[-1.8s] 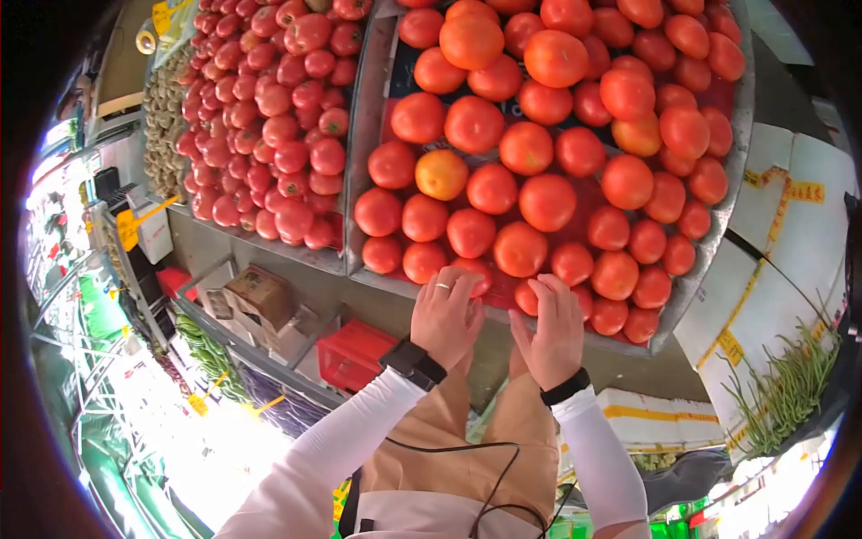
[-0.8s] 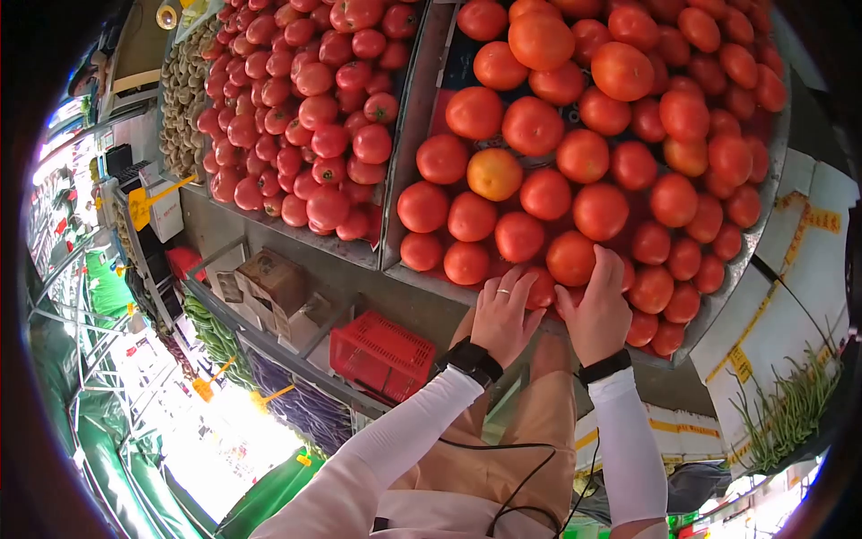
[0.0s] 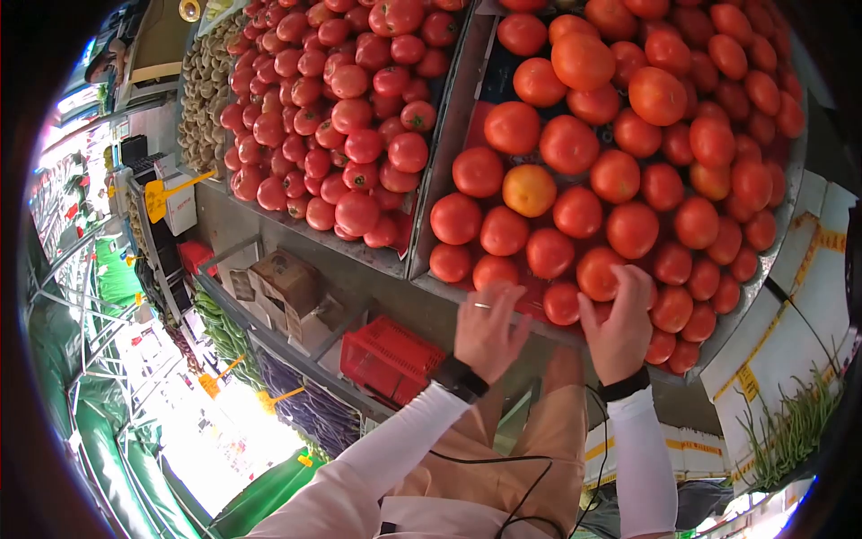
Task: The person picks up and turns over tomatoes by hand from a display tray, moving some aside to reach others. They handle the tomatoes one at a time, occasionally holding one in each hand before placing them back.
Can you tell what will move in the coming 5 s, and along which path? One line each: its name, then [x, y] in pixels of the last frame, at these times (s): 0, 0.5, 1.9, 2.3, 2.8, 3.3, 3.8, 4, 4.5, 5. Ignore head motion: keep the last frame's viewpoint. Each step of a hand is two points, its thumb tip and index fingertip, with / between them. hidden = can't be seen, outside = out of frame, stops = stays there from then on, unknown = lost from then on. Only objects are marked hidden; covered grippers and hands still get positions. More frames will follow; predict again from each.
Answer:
red tomato: [496, 274] [494, 275] [513, 287] [514, 288] [517, 289] [516, 289] hidden hidden hidden [523, 284]
left hand: [528, 319]/[517, 280] [499, 296]/[489, 258] [490, 288]/[493, 252] [496, 250]/[513, 216] [485, 274]/[505, 241] [453, 282]/[452, 243] [449, 288]/[439, 247] [436, 291]/[428, 250] [460, 291]/[442, 243] [509, 266]/[510, 222]
right hand: [582, 295]/[612, 264] [542, 270]/[540, 239] [512, 292]/[515, 264] [513, 303]/[511, 282] [534, 292]/[534, 264] [517, 295]/[522, 254] [487, 275]/[488, 228] [479, 292]/[478, 244] [493, 313]/[494, 283] [545, 318]/[549, 297]

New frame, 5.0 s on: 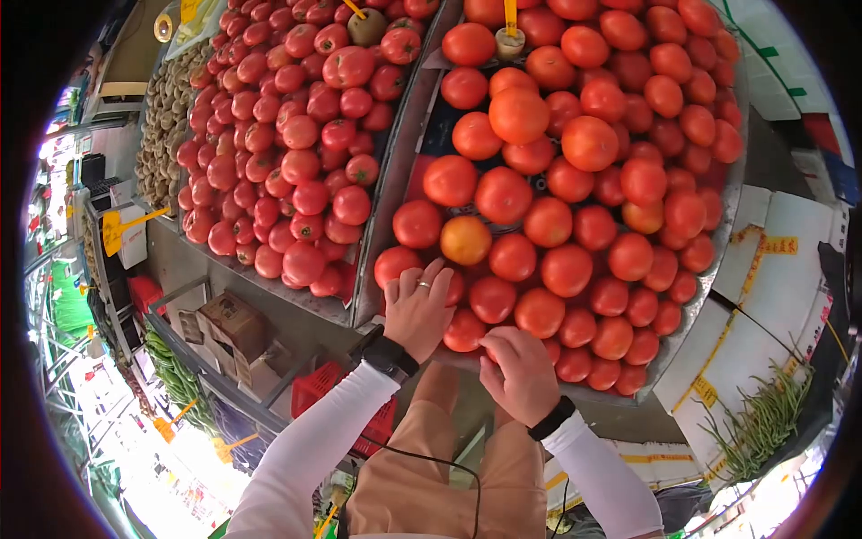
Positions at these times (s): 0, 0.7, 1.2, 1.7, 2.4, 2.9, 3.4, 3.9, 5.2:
left hand: [449, 312]/[448, 271] [406, 335]/[400, 298] [405, 331]/[394, 297] [410, 292]/[397, 249] [432, 244]/[432, 206] [514, 292]/[532, 264] [575, 302]/[590, 258] [596, 275]/[616, 234] [467, 208]/[489, 167]
right hand: [486, 359]/[488, 339] [463, 357]/[460, 329] [455, 342]/[444, 316] [495, 315]/[500, 278] [471, 290]/[475, 246] [559, 294]/[582, 258] [617, 330]/[638, 299] [646, 315]/[666, 283] [539, 245]/[553, 202]

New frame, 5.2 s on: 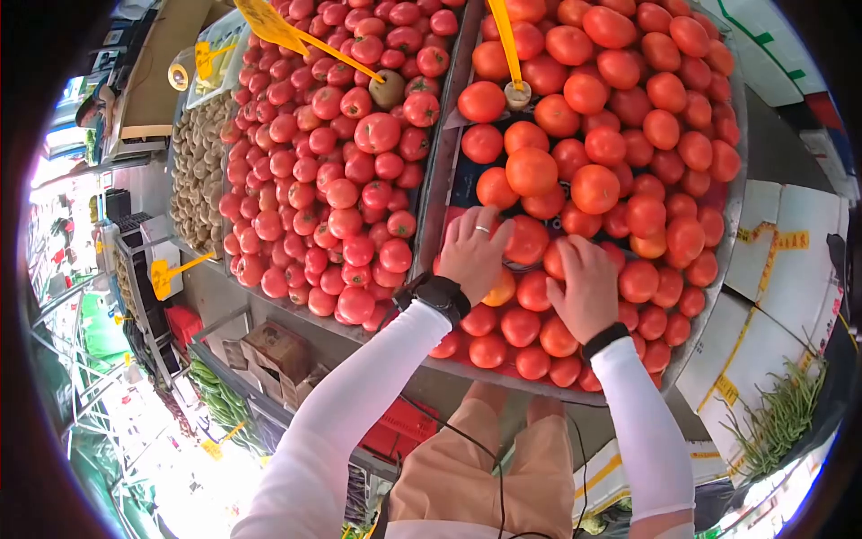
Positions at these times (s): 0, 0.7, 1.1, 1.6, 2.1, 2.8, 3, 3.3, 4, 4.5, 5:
large orange-red tomato: [531, 171] [531, 171] [530, 172] [512, 187] [566, 219] [575, 245] [549, 216] [543, 229] [555, 261] [537, 200] [539, 208]
orange-red tomato with green stem: [496, 189] [499, 187] [496, 187] [471, 179] [468, 179] [463, 179] [463, 177] [460, 178] [428, 220] [402, 262] [386, 280]
left hand: [493, 253]/[509, 219] [508, 218]/[506, 178] [503, 213]/[480, 170] [474, 201]/[456, 159] [493, 204]/[487, 159] [509, 225]/[515, 176] [508, 217]/[513, 169] [497, 212]/[503, 170] [394, 200]/[440, 197] [363, 244]/[416, 233] [347, 253]/[403, 252]
right hand: [555, 283]/[564, 246] [577, 240]/[589, 207] [525, 196]/[539, 144] [507, 209]/[512, 158] [547, 241]/[573, 193] [559, 268]/[587, 217] [543, 241]/[556, 187] [535, 252]/[548, 201] [544, 287]/[566, 233] [535, 222]/[535, 176] [536, 217]/[529, 185]

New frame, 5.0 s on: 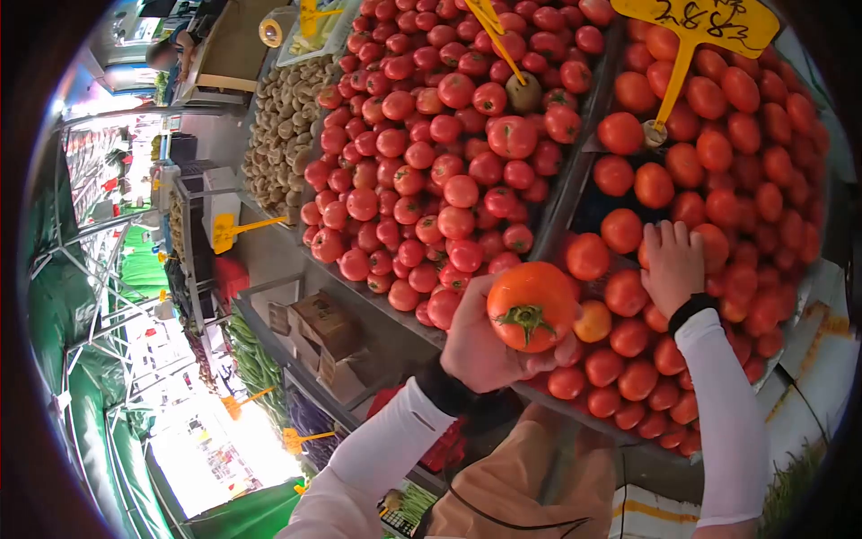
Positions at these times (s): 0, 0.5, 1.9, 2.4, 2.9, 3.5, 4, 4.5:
orange-red tomato with green stem: [531, 306] [559, 255] [583, 208] stops
large orange-red tomato: [708, 247] [708, 247] [708, 247] [708, 247] [704, 247] [557, 364] [564, 338] [563, 338]
large red tomato: [765, 311] [765, 311] [765, 311] [765, 311] [765, 311] [763, 304] [656, 381] [645, 367]
left hand: [491, 266]/[559, 282] [561, 250]/[542, 232] [547, 463]/[566, 440] [714, 324]/[723, 280] [708, 265]/[704, 224] [574, 370]/[545, 347] [583, 354]/[555, 318] [581, 463]/[562, 441]
right hand: [651, 262]/[652, 229] [646, 248]/[652, 225] [710, 335]/[731, 291] [723, 445]/[740, 412] [776, 444]/[791, 410] [751, 321]/[765, 281] [647, 402]/[658, 361] [635, 387]/[642, 350]

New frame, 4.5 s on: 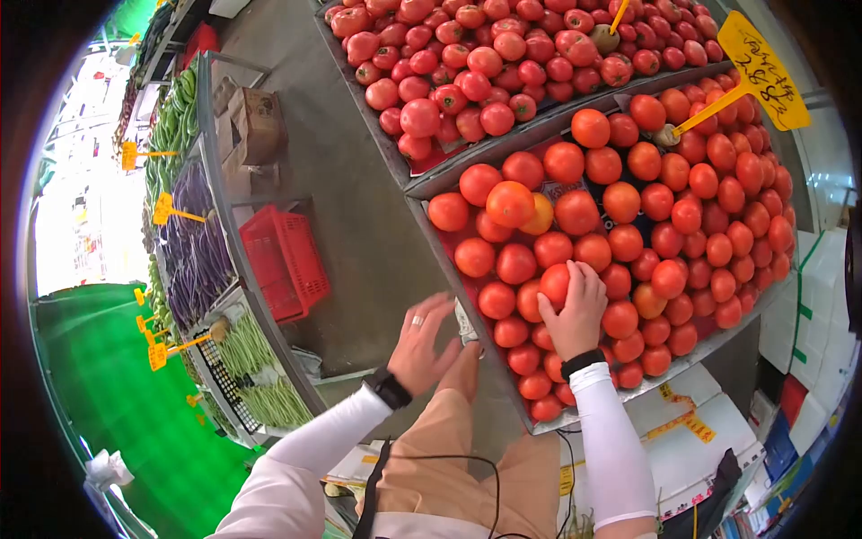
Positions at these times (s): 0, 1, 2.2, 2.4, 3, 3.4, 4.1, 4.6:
red tomato: [668, 279] [593, 364] [572, 350] stops
small red tomato: hidden [729, 314] [729, 314] [729, 314] [728, 319] [709, 334] stops
red tomato: [723, 284] [723, 284] [723, 284] [723, 284] [723, 284] [723, 284] [722, 281] [643, 361]
left hand: [455, 346]/[453, 305] [485, 434]/[456, 395] [484, 426]/[461, 398] stops
right hand: [544, 297]/[573, 261] [582, 376]/[605, 342] [646, 318]/[667, 290] [685, 325]/[703, 307] [715, 326]/[739, 303] [698, 347]/[714, 318] [714, 276]/[734, 269] [632, 371]/[652, 339]

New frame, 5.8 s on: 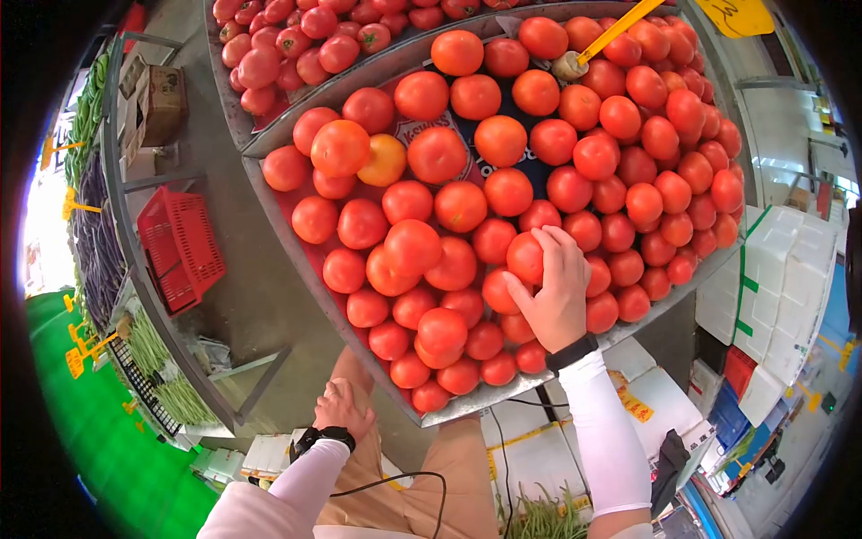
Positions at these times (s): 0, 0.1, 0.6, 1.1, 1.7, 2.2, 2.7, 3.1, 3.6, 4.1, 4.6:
red tomato: [595, 156] [595, 156] [568, 144] [480, 169] stops
red tomato: [620, 117] [620, 117] [620, 117] [620, 117] [615, 110] [509, 75] stops
red tomato: hidden hidden [682, 109] [682, 109] [682, 109] [682, 109] [681, 104] [685, 108] [615, 183] [548, 166] [547, 168]
left hand: [368, 413]/[338, 384] [368, 412]/[338, 383] [359, 408]/[333, 378] [356, 406]/[330, 376] [353, 405]/[328, 376] [349, 400]/[325, 374] [353, 399]/[327, 371] [353, 399]/[327, 371] stops
right hand: [516, 270]/[544, 226] [552, 229]/[587, 190] [551, 159]/[570, 118] [475, 180]/[483, 140] [602, 125]/[611, 82] [505, 95]/[512, 45] [653, 117]/[692, 97] [668, 112]/[698, 90] [611, 191]/[628, 159] [542, 188]/[557, 139] [548, 199]/[551, 139]

